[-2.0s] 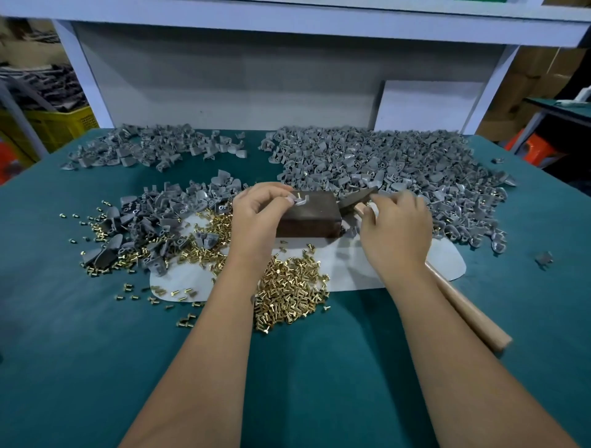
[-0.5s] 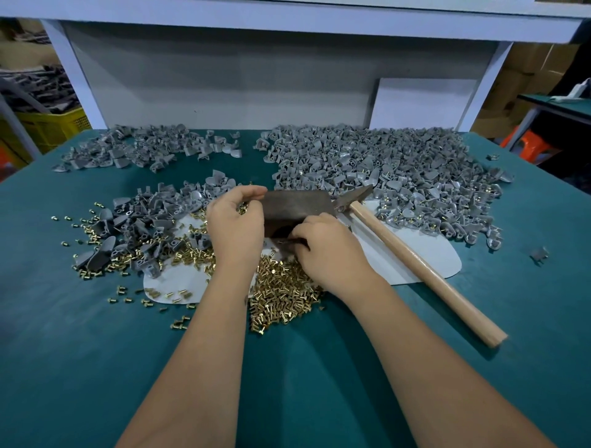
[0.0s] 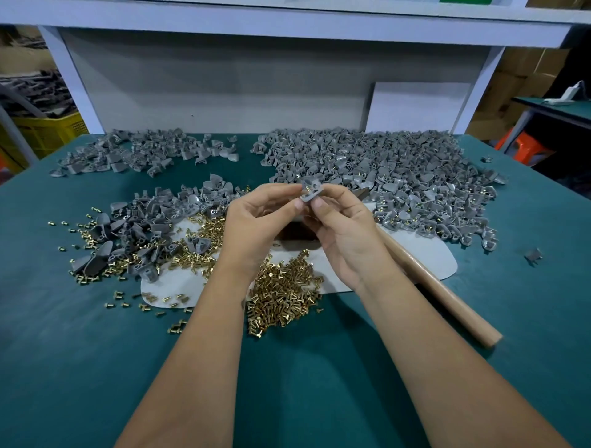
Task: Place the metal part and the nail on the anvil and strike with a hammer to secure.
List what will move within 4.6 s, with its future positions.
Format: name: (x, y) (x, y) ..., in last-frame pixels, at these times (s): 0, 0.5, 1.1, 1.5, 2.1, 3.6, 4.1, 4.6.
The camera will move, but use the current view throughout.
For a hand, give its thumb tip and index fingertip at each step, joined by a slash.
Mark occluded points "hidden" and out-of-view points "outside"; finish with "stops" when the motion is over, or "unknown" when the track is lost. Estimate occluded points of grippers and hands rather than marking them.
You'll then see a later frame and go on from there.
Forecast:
wooden-handled hammer: (411, 265) (411, 265) (411, 265) (411, 265) (421, 246) (394, 233) (397, 243) (410, 225)
small gray metal part: (310, 191) (311, 195) (311, 198) (304, 201) (292, 209) (293, 209) (293, 209) (290, 202)
left hand: (304, 203)/(304, 187) (303, 204)/(306, 189) (311, 206)/(312, 191) (310, 210)/(305, 195) (283, 205)/(284, 205) (282, 206)/(284, 208) (281, 206)/(281, 209) (281, 201)/(286, 208)
right hand: (309, 203)/(310, 192) (304, 210)/(307, 195) (304, 207)/(312, 195) (317, 204)/(313, 204) (390, 219)/(395, 212) (343, 189)/(329, 150) (337, 205)/(306, 163) (375, 179)/(366, 141)

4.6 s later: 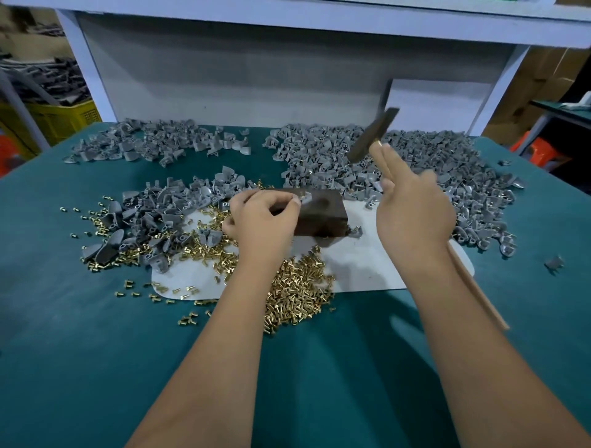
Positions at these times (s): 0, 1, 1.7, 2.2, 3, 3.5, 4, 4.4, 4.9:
wooden-handled hammer: (432, 226) (432, 268) (430, 271) (430, 271) (430, 271) (430, 271) (430, 271) (433, 267) (447, 240)
small gray metal part: (305, 198) (310, 195) (307, 207) (310, 196) (314, 191) (320, 192) (312, 201) (310, 205) (314, 207)
left hand: (296, 196)/(301, 203) (304, 190)/(311, 192) (302, 202)/(304, 203) (305, 193)/(307, 196) (303, 196)/(313, 182) (310, 201)/(313, 186) (307, 202)/(311, 189) (310, 205)/(310, 197) (306, 202)/(304, 205)
right hand: (394, 177)/(387, 138) (369, 199)/(366, 188) (315, 205)/(314, 210) (318, 206)/(310, 184) (309, 203)/(312, 185) (313, 201)/(319, 188) (324, 207)/(321, 204) (380, 209)/(393, 205) (383, 192)/(388, 177)

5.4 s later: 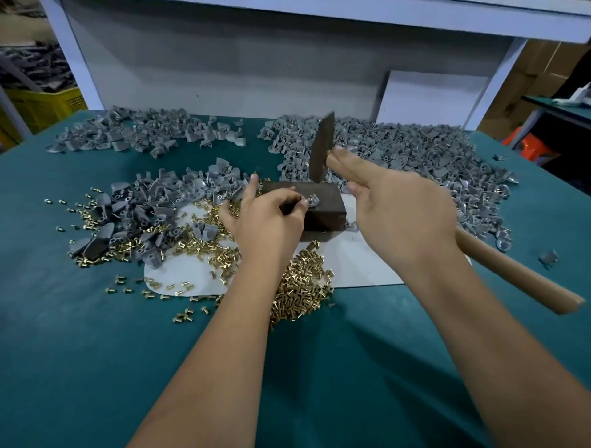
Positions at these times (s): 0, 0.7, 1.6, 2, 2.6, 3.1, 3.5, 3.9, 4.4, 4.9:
wooden-handled hammer: (441, 228) (439, 237) (438, 268) (437, 268) stops
small gray metal part: (312, 200) (310, 201) (306, 182) (338, 181) (341, 182) (349, 181) (364, 194) (365, 198) (354, 196) (375, 165)
left hand: (301, 197)/(301, 198) (302, 198)/(298, 196) (306, 185)/(305, 174) (325, 184)/(327, 180) (323, 181)/(328, 180) (346, 190)/(345, 191) (362, 196)/(360, 177) (370, 198)/(347, 173) (356, 199)/(340, 181) (304, 192)/(312, 184)
right hand: (351, 175)/(333, 136) (352, 189)/(327, 152) (386, 214)/(389, 208) (380, 216)/(387, 208) (354, 189)/(347, 175) (348, 184)/(344, 178) (354, 192)/(343, 198) (357, 196)/(359, 198) (344, 195)/(340, 199) (363, 172)/(374, 149)

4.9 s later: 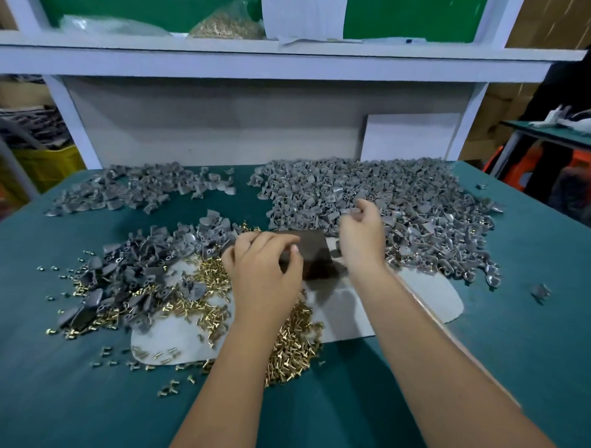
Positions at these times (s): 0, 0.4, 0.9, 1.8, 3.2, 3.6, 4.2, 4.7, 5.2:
small gray metal part: hidden hidden hidden (289, 242) (264, 245) (274, 249) (277, 251) (286, 254) (286, 255)
small brass nail: hidden hidden hidden hidden hidden hidden (300, 238) (283, 243) (287, 248)
left hand: (288, 245)/(295, 236) (214, 282)/(219, 259) (217, 260)/(233, 247) (282, 255)/(290, 233) (277, 245)/(257, 245) (268, 241)/(261, 246) (267, 246)/(270, 242) (282, 248)/(283, 250) (282, 247)/(281, 249)
right hand: (345, 219)/(353, 196) (258, 285)/(243, 280) (246, 302)/(250, 304) (285, 250)/(297, 240) (266, 302)/(265, 304) (260, 312)/(259, 318) (305, 240)/(296, 241) (284, 237)/(282, 241) (288, 239)/(287, 244)

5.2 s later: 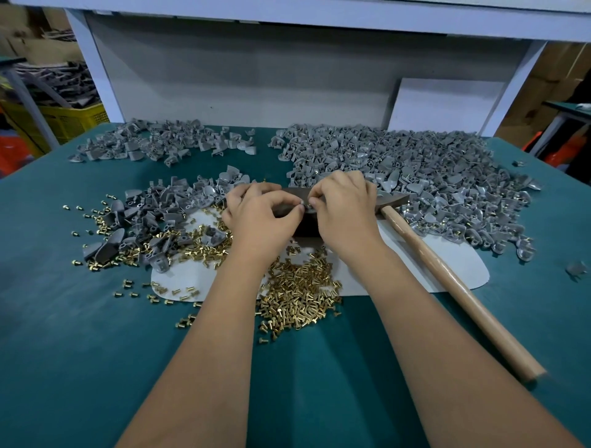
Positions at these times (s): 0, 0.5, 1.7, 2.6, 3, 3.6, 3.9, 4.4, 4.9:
wooden-handled hammer: (449, 279) (449, 279) (449, 279) (449, 279) (449, 279) (449, 279) (449, 279) (456, 266) (448, 236)
right hand: (312, 194)/(310, 199) (311, 196)/(312, 197) (327, 192)/(315, 193) (314, 197)/(310, 201) (313, 199)/(309, 202) (324, 188)/(310, 192) (350, 185)/(341, 180) (407, 229)/(417, 220) (371, 189)/(360, 149)

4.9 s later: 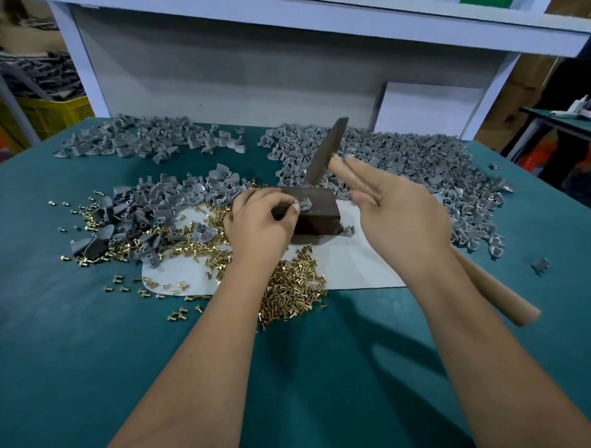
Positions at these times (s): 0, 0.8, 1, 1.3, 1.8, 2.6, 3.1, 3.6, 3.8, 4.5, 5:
wooden-handled hammer: (423, 233) (422, 220) (428, 229) (425, 238) (415, 242) (417, 241) (420, 264) stops
small gray metal part: (305, 205) (305, 204) (304, 205) (304, 207) (304, 205) (304, 204) (304, 203) (308, 183) (311, 185) stops
small brass nail: (305, 201) (305, 202) hidden hidden hidden hidden (304, 200) (308, 195) (310, 192) (317, 183) hidden
left hand: (294, 202)/(295, 201) (295, 201)/(294, 199) (294, 201)/(292, 197) (294, 201)/(295, 200) (295, 200)/(294, 200) (296, 199)/(296, 201) (295, 199)/(296, 203) (304, 193)/(308, 183) (304, 194)/(303, 177) (310, 194)/(308, 181) (307, 197)/(309, 185)
right hand: (355, 189)/(346, 151) (345, 176)/(328, 136) (340, 191)/(316, 154) (343, 193)/(325, 156) (341, 198)/(318, 158) (346, 195)/(326, 155) (379, 216)/(379, 215) (306, 199)/(309, 182) (316, 193)/(319, 183) (323, 193)/(320, 186) (315, 197)/(320, 189)

